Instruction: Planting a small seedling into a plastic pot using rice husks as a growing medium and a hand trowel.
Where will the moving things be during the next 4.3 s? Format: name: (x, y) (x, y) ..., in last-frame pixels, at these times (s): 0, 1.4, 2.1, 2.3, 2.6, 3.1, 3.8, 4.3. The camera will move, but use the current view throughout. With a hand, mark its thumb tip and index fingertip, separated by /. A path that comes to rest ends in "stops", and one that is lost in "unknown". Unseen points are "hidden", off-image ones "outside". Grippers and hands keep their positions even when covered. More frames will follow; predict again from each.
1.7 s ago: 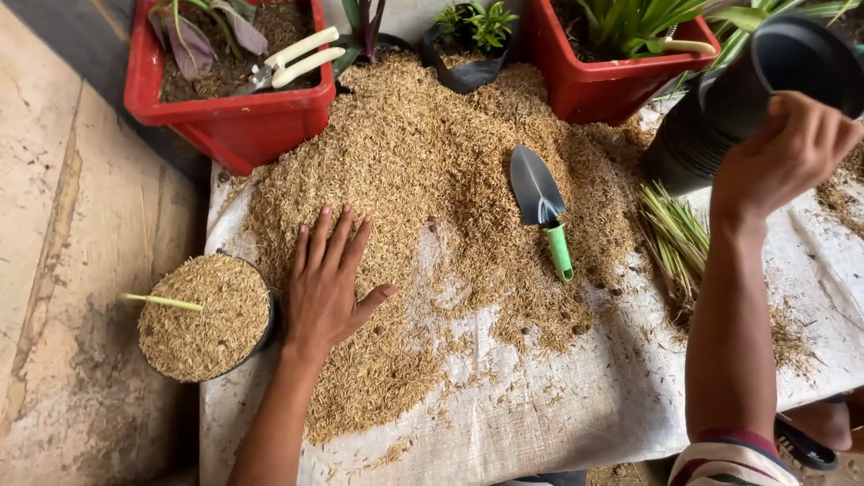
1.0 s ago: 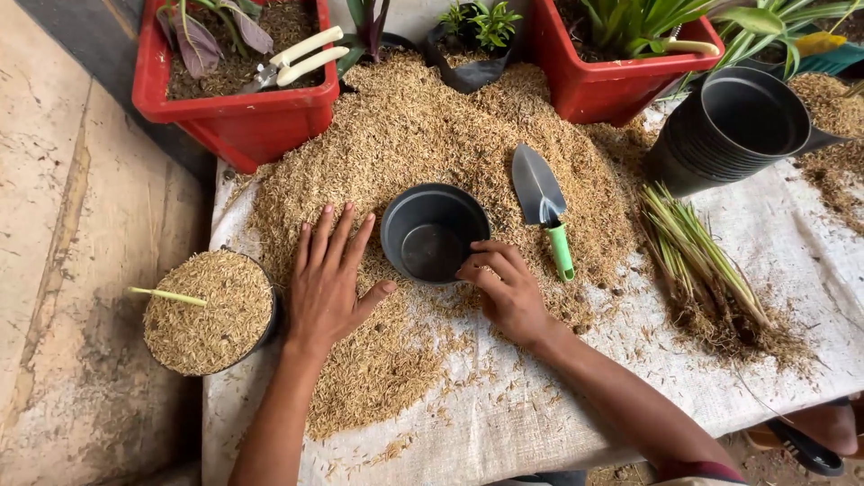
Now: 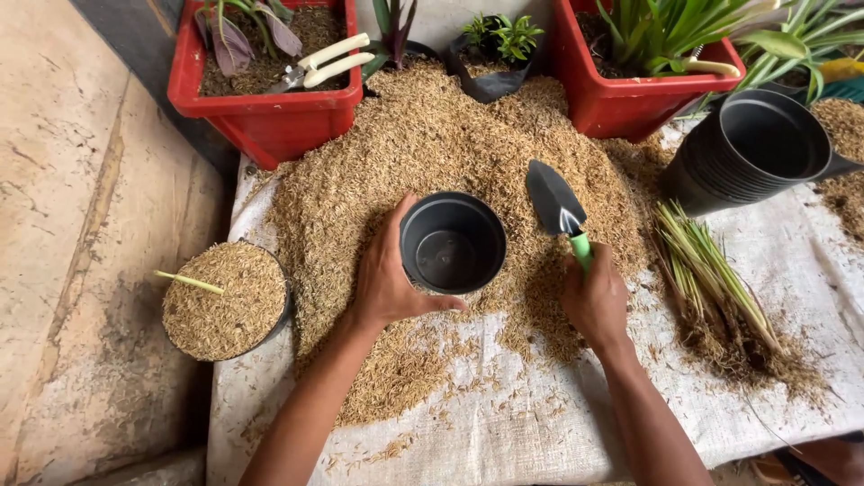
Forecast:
hand trowel with green handle: (564, 216) (573, 297) (564, 257) (562, 242) (540, 229) (580, 237) (531, 253) (562, 238)
left hand: (467, 309)/(411, 193) (460, 299)/(413, 204) (464, 294)/(410, 199) (464, 293)/(409, 198) (464, 294)/(408, 198) (458, 292)/(407, 199) (469, 295)/(413, 199) (468, 298)/(413, 199)
right hand: (572, 262)/(581, 254) (586, 323)/(577, 297) (576, 270)/(565, 252) (584, 264)/(573, 244) (560, 251)/(547, 229) (604, 267)/(607, 232) (546, 268)/(532, 252) (591, 263)/(573, 240)

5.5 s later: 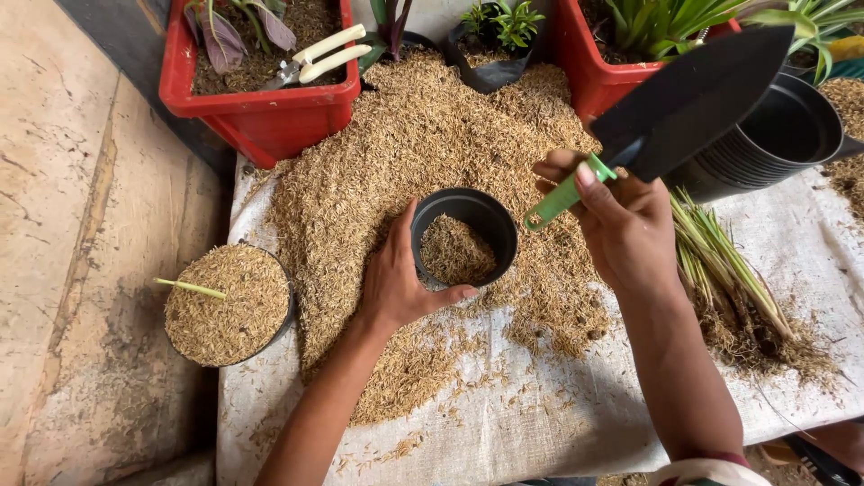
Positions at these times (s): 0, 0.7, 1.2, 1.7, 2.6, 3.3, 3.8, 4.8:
hand trowel with green handle: (655, 128) (516, 214) (501, 228) (489, 222) (475, 220) (473, 212) (493, 197) (501, 203)
right hand: (579, 177)/(592, 137) (531, 205)/(546, 165) (512, 229)/(501, 202) (505, 224)/(500, 200) (492, 225)/(489, 201) (492, 215)/(476, 193) (517, 199)/(508, 177) (526, 203)/(507, 188)

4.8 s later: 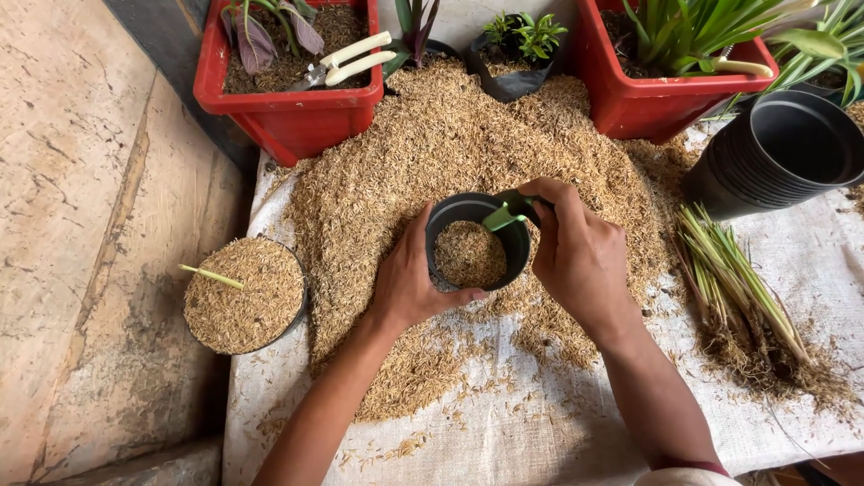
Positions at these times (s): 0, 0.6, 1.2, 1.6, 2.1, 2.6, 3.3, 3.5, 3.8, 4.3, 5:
hand trowel with green handle: (517, 208) (499, 205) (473, 232) (489, 218) (504, 217) (512, 237) (507, 244) (494, 247) (480, 248) (481, 242) (493, 231)
right hand: (542, 209)/(524, 193) (520, 209)/(505, 189) (498, 231)/(475, 216) (520, 222)/(502, 202) (520, 219)/(495, 203) (544, 242)/(498, 223) (533, 239)/(525, 214) (513, 246)/(500, 230) (495, 247)/(481, 228) (505, 243)/(494, 221) (516, 228)/(500, 215)

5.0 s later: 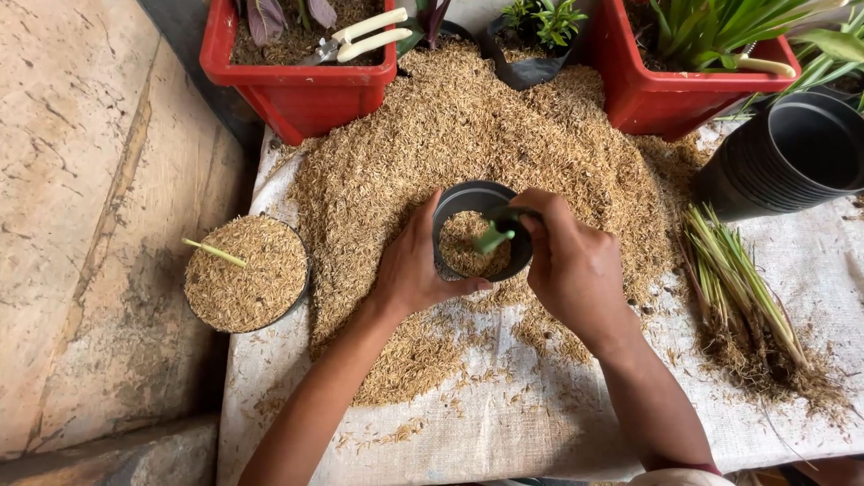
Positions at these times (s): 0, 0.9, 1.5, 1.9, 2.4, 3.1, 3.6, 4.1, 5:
hand trowel with green handle: (506, 221) (512, 208) (498, 223) (520, 220) (530, 230) (486, 210) (527, 156) (624, 353) (552, 246)
right hand: (529, 220)/(515, 206) (528, 211)/(514, 194) (525, 226)/(504, 207) (537, 218)/(515, 199) (556, 227)/(534, 198) (462, 247)/(478, 226) (541, 202)/(564, 146) (648, 377)/(637, 342) (555, 252)/(547, 240)

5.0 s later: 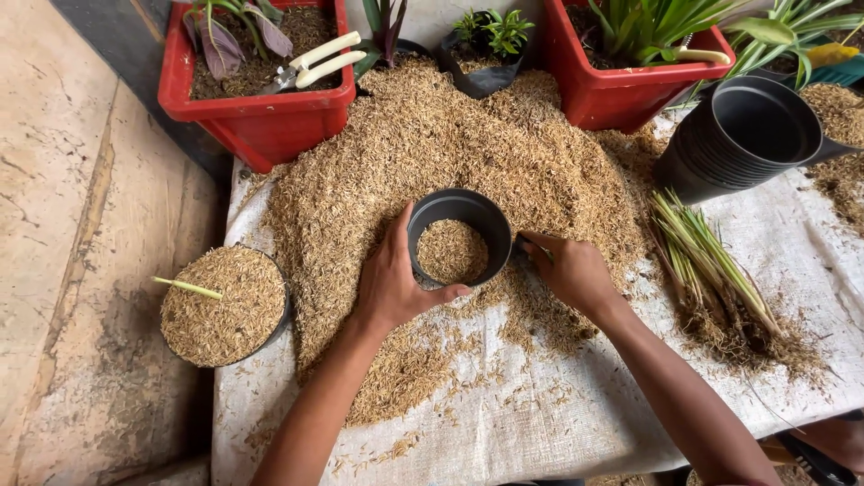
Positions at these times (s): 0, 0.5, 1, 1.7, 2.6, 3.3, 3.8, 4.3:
hand trowel with green handle: (524, 244) (544, 238) (522, 225) (534, 160) (498, 179) (494, 219) (488, 213) (473, 227)
right hand: (527, 250)/(519, 239) (562, 246)/(552, 237) (545, 239)/(535, 217) (530, 188)/(531, 174) (514, 188)/(533, 127) (510, 231)/(495, 185) (494, 220)/(510, 188) (487, 227)/(483, 206)

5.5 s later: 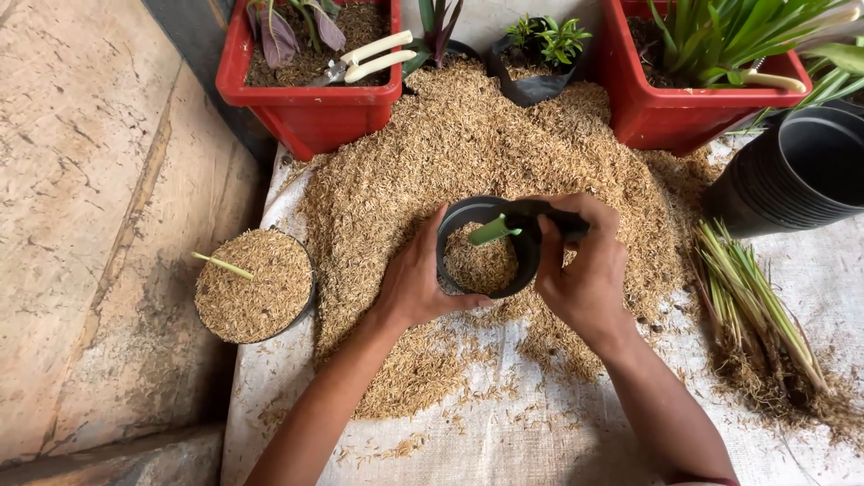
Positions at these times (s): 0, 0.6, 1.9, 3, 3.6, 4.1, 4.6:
hand trowel with green handle: (524, 216) (517, 219) (501, 219) (521, 228) (518, 215) (512, 233) (488, 237)
right hand: (542, 219)/(559, 200) (540, 225)/(534, 199) (534, 221)/(539, 207) (542, 225)/(522, 193) (548, 214)/(537, 193) (549, 229)/(540, 209) (522, 236)/(515, 222)

